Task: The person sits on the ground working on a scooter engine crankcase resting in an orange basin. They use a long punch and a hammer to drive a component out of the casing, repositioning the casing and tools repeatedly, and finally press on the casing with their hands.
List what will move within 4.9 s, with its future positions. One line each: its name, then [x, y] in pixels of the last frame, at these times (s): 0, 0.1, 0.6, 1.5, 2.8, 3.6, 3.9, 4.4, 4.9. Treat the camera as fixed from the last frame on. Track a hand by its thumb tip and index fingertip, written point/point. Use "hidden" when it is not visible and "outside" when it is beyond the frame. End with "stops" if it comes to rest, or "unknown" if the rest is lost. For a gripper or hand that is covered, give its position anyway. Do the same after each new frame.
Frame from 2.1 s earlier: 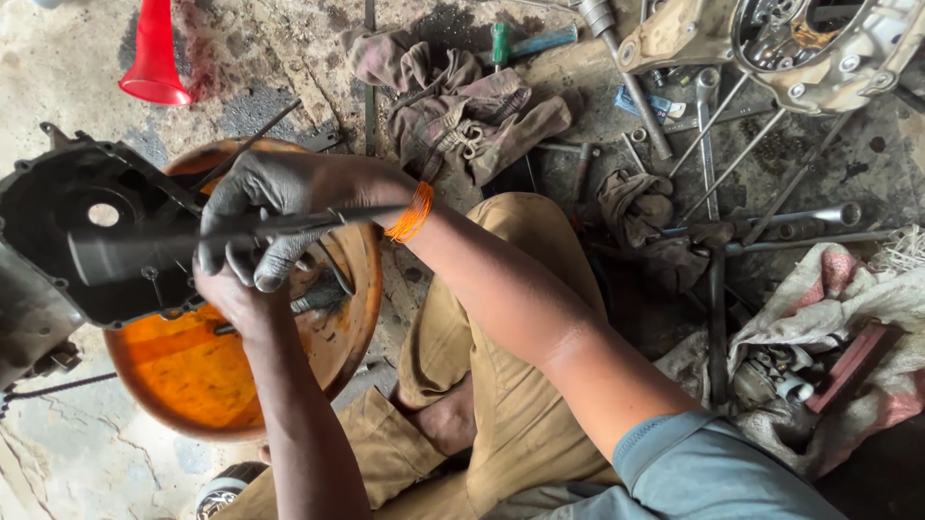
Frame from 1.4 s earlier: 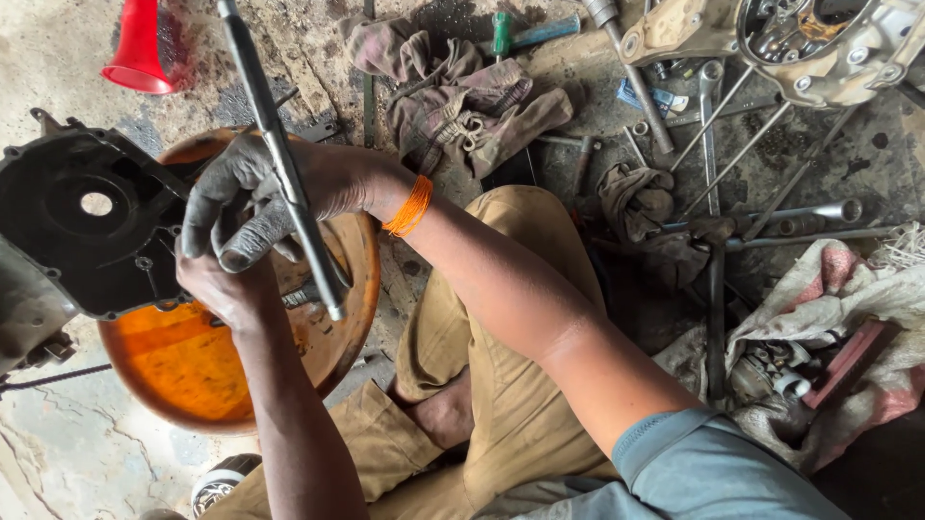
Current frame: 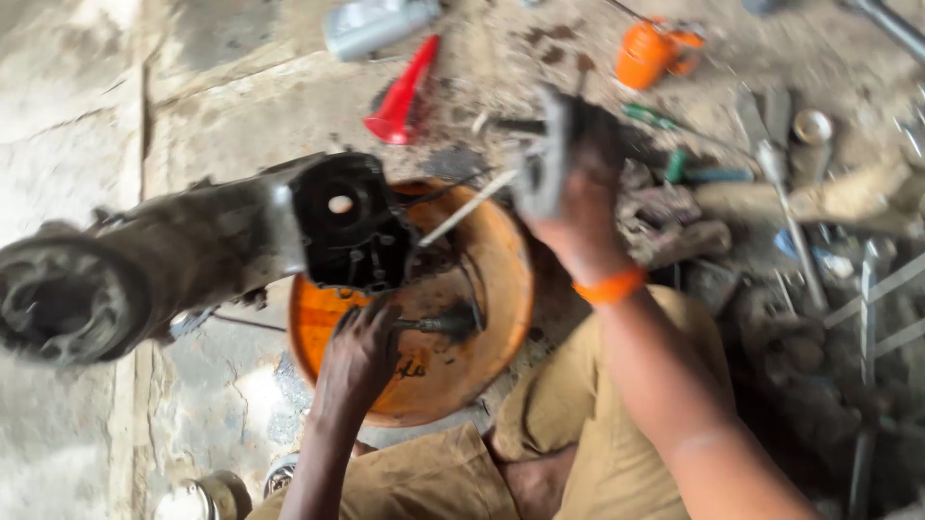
metal T-handle socket wrench: [488, 191] [491, 195] [520, 207] [573, 164] [464, 237] [519, 195] [526, 188] [501, 209] [505, 202]
left hand: [393, 321]/[393, 300] [381, 325]/[382, 307] [348, 317]/[338, 291] [338, 311]/[335, 304] [369, 314]/[370, 305] [364, 321]/[370, 323] [371, 333]/[374, 339] [384, 331]/[388, 335] [392, 337]/[391, 336]
right hand: [519, 141]/[549, 90] [534, 139]/[552, 105] [600, 117]/[550, 122] [616, 100]/[627, 135] [507, 207]/[515, 197] [542, 164]/[615, 134] [560, 161]/[574, 97] [562, 149]/[556, 150] [606, 129]/[566, 143]

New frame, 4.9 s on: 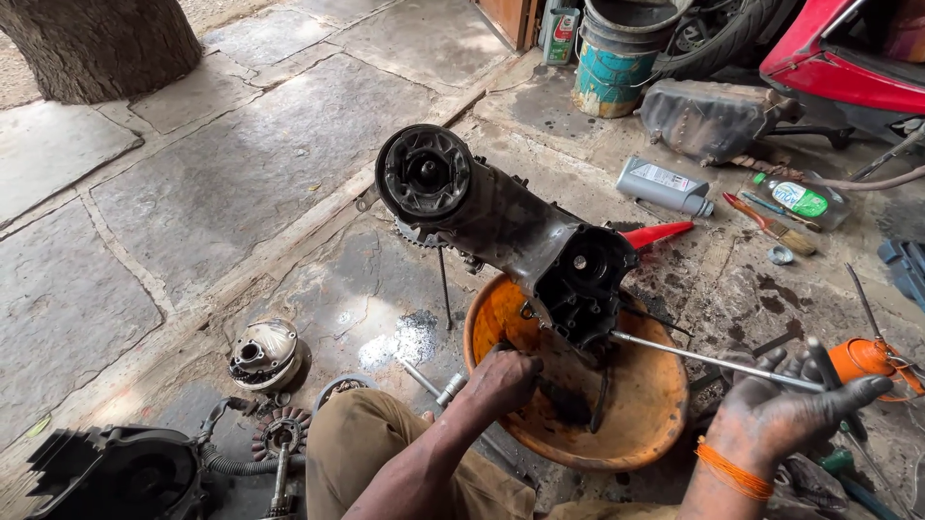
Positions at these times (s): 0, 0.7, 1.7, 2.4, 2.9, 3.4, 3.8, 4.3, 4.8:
metal T-handle socket wrench: [737, 367] [742, 359] [710, 345] [716, 343] [733, 361] [713, 348] [715, 341] [714, 337] [747, 347]
right hand: [888, 387]/[829, 370] [846, 368]/[853, 352] [763, 346]/[843, 344] [784, 349]/[803, 334] [809, 372]/[841, 380] [775, 348]/[779, 362] [734, 329]/[790, 338] [742, 331]/[749, 337] [832, 375]/[816, 345]

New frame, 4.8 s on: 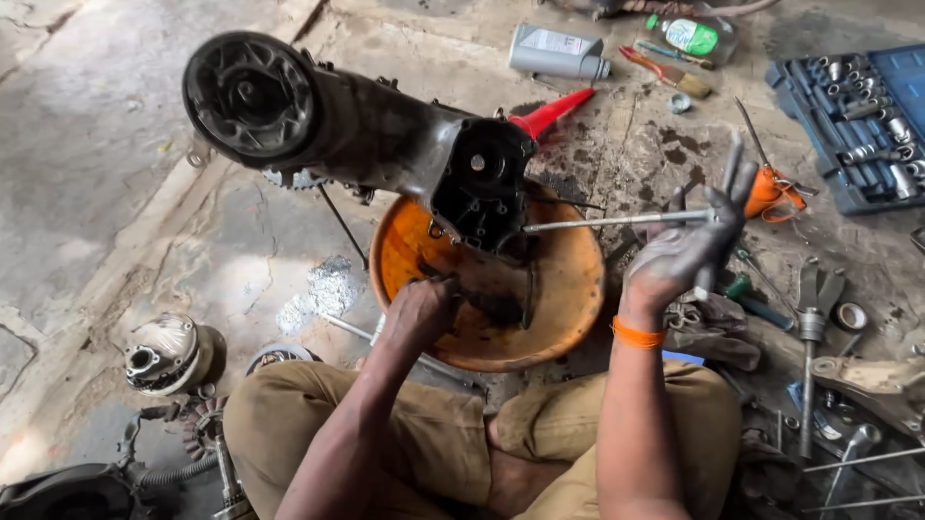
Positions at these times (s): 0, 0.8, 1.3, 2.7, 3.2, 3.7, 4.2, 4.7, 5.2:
metal T-handle socket wrench: [643, 218] [638, 231] [636, 245] [538, 289] [461, 313] [485, 307] stops
left hand: [460, 298]/[455, 292] [461, 297]/[452, 292] [458, 294]/[451, 291] [452, 287]/[450, 293] [376, 243]/[381, 241] [465, 284]/[457, 280] [466, 254]/[465, 246] [475, 249]/[482, 218] [488, 248]/[491, 217]
right hand: [724, 224]/[708, 196] [732, 241]/[718, 217] [703, 227]/[695, 219] [594, 214]/[562, 253] [440, 308]/[445, 306] [537, 219]/[548, 219] [529, 243]/[543, 239] [550, 247]/[561, 247] unknown

